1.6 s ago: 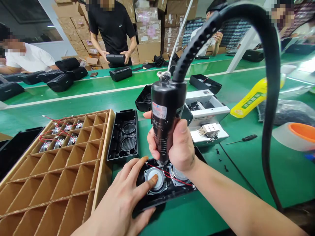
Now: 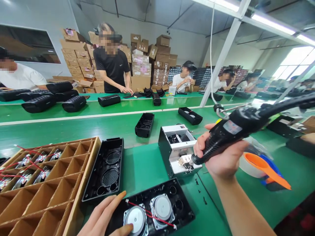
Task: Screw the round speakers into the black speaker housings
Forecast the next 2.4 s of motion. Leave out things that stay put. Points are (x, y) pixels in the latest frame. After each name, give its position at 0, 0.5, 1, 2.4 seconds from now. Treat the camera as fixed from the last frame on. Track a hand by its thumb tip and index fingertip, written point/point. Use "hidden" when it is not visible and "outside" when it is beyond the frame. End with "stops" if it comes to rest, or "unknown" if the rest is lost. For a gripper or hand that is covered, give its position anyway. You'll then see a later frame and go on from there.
black electric screwdriver: (225, 134) (230, 144) hidden (110, 178)
right hand: (254, 140)/(207, 128) (272, 148)/(211, 129) unknown

